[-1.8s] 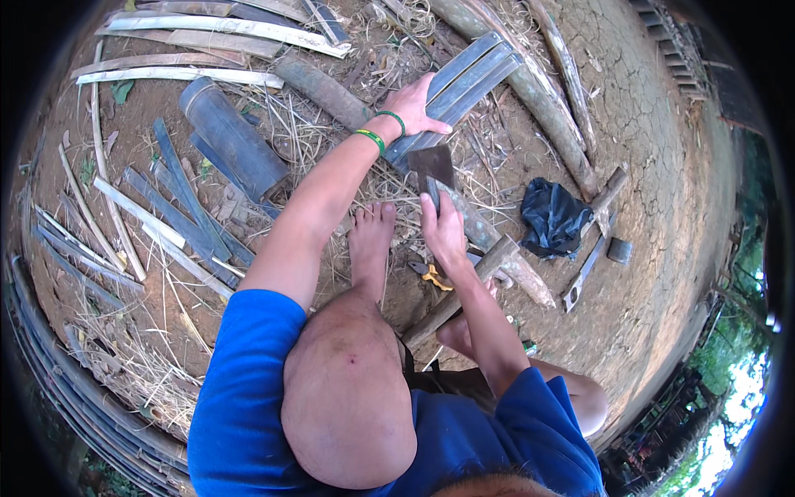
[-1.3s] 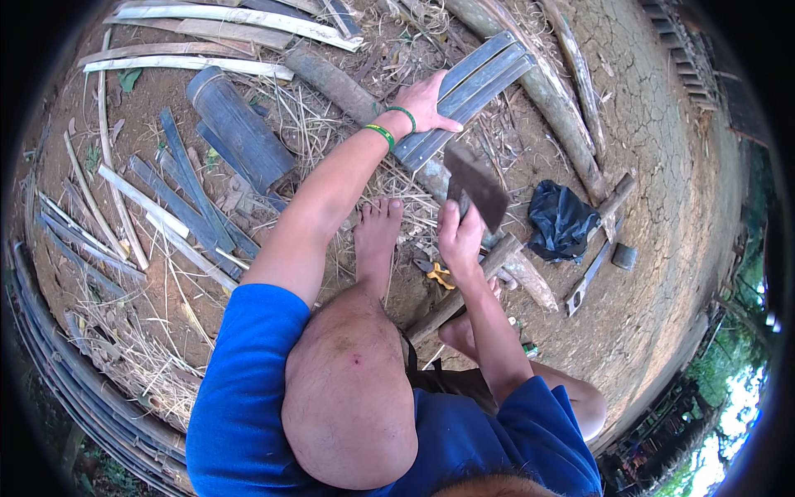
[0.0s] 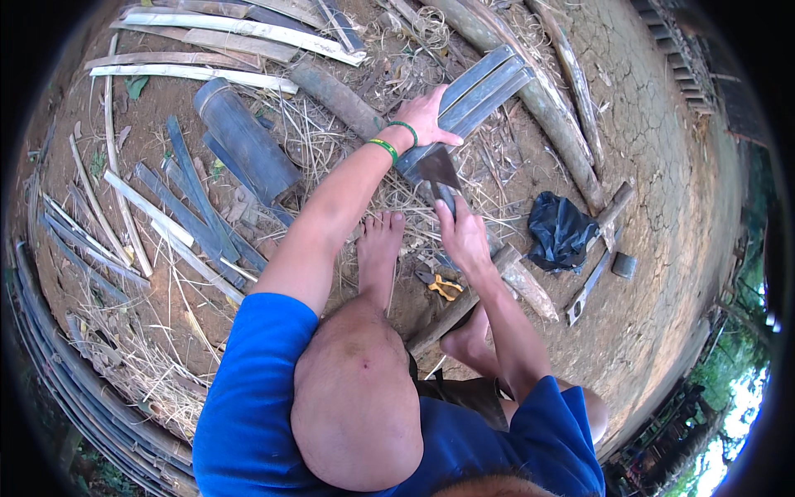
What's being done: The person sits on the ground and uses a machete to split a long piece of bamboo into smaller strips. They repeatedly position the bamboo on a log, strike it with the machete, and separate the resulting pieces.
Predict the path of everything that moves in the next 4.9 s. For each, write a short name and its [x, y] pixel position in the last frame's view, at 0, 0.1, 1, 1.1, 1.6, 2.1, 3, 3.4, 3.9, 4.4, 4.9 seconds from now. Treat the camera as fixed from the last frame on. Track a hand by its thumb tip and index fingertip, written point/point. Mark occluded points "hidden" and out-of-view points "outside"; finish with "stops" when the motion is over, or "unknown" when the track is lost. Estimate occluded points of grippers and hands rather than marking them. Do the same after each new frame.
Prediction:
axe with dark wooden handle: [441, 184] [448, 196] [451, 184] [485, 179] [519, 170] [515, 168] [524, 176] stops
left hand: [459, 143]/[443, 85] [459, 141]/[443, 83] [455, 134]/[440, 83] [440, 112]/[423, 74] [237, 214]/[220, 214] [259, 177]/[248, 171] [444, 230]/[455, 204] [412, 145]/[392, 112] [416, 148]/[392, 119] [548, 136]/[561, 128] [527, 65]/[527, 61]
right hand: [441, 206]/[451, 205] [443, 204]/[452, 206] [450, 201]/[456, 209] [473, 191]/[474, 201] [507, 187]/[529, 185] [502, 185]/[523, 185] [553, 241]/[550, 234] [540, 238]/[541, 233] [558, 241]/[558, 242] [558, 135]/[559, 139] [506, 196]/[529, 188]

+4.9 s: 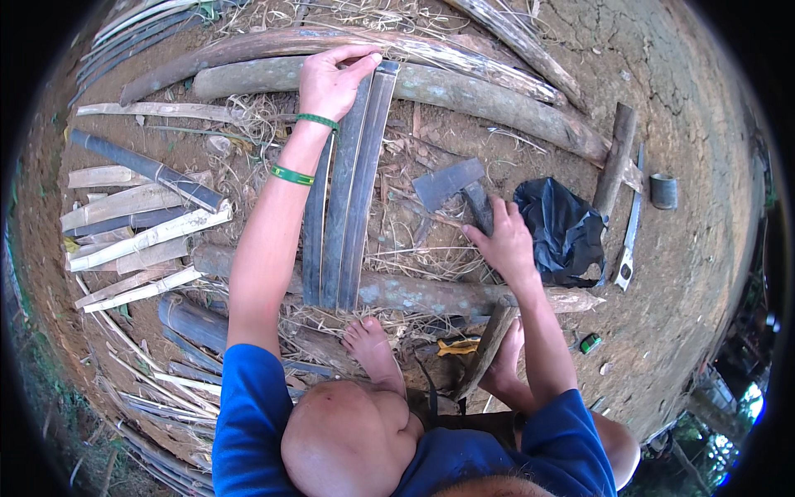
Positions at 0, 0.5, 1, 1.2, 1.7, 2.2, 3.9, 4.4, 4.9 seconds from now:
axe with dark wooden handle: [470, 195] [471, 194] [485, 154] [476, 126] [469, 117] [454, 104] [427, 71] [413, 76] [424, 58]
left hand: [377, 59]/[376, 50] [388, 66]/[387, 56] [390, 66]/[391, 55] [388, 67]/[389, 56] [381, 64]/[380, 54] [387, 69]/[384, 57] [384, 68]/[379, 63] [387, 73]/[384, 69] [385, 74]/[382, 62]
right hand: [471, 226]/[497, 194] [478, 222]/[495, 196] [487, 184]/[480, 174] [480, 154]/[465, 157] [467, 139]/[455, 147] [448, 127]/[441, 138] [425, 97]/[434, 107] [417, 104]/[436, 106] [424, 92]/[441, 90]

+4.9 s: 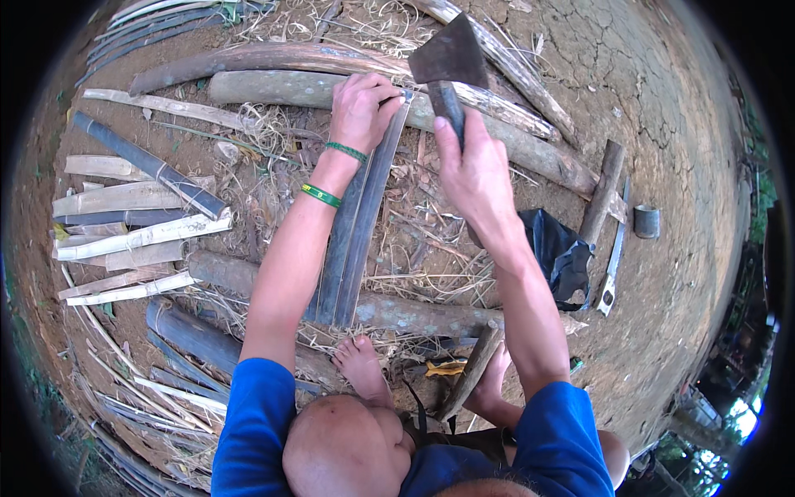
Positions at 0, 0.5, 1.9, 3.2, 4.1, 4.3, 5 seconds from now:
axe with dark wooden handle: [446, 92] [451, 109] [442, 108] [445, 115] [451, 112] [426, 130] [451, 116]
left hand: [399, 101]/[397, 88] [406, 168]/[393, 122] [400, 211]/[387, 160] [401, 219]/[388, 174] stops
right hand: [440, 124]/[454, 123] [431, 131]/[450, 119] [437, 129]/[450, 116] [429, 138]/[446, 123] [429, 133]/[450, 118] [431, 150]/[448, 136] [430, 131]/[448, 117]

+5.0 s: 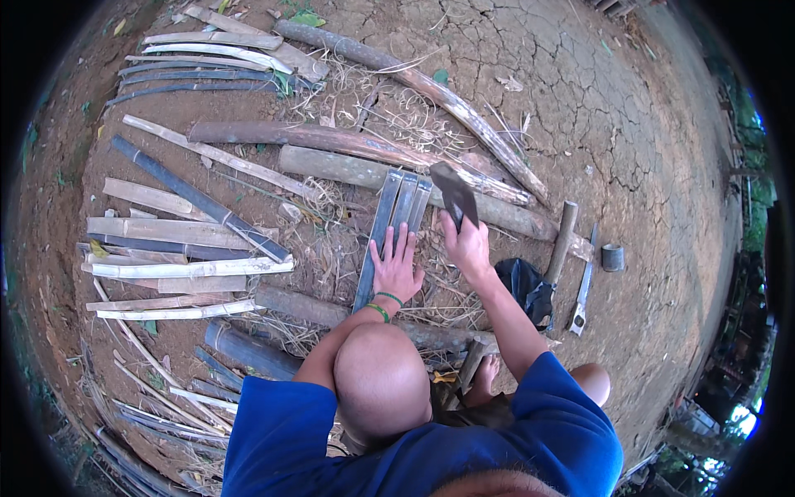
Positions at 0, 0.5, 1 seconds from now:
axe with dark wooden handle: [456, 204] [437, 198] [474, 228]
right hand: [442, 215]/[454, 203] [436, 218]/[450, 215] [467, 238]/[478, 230]

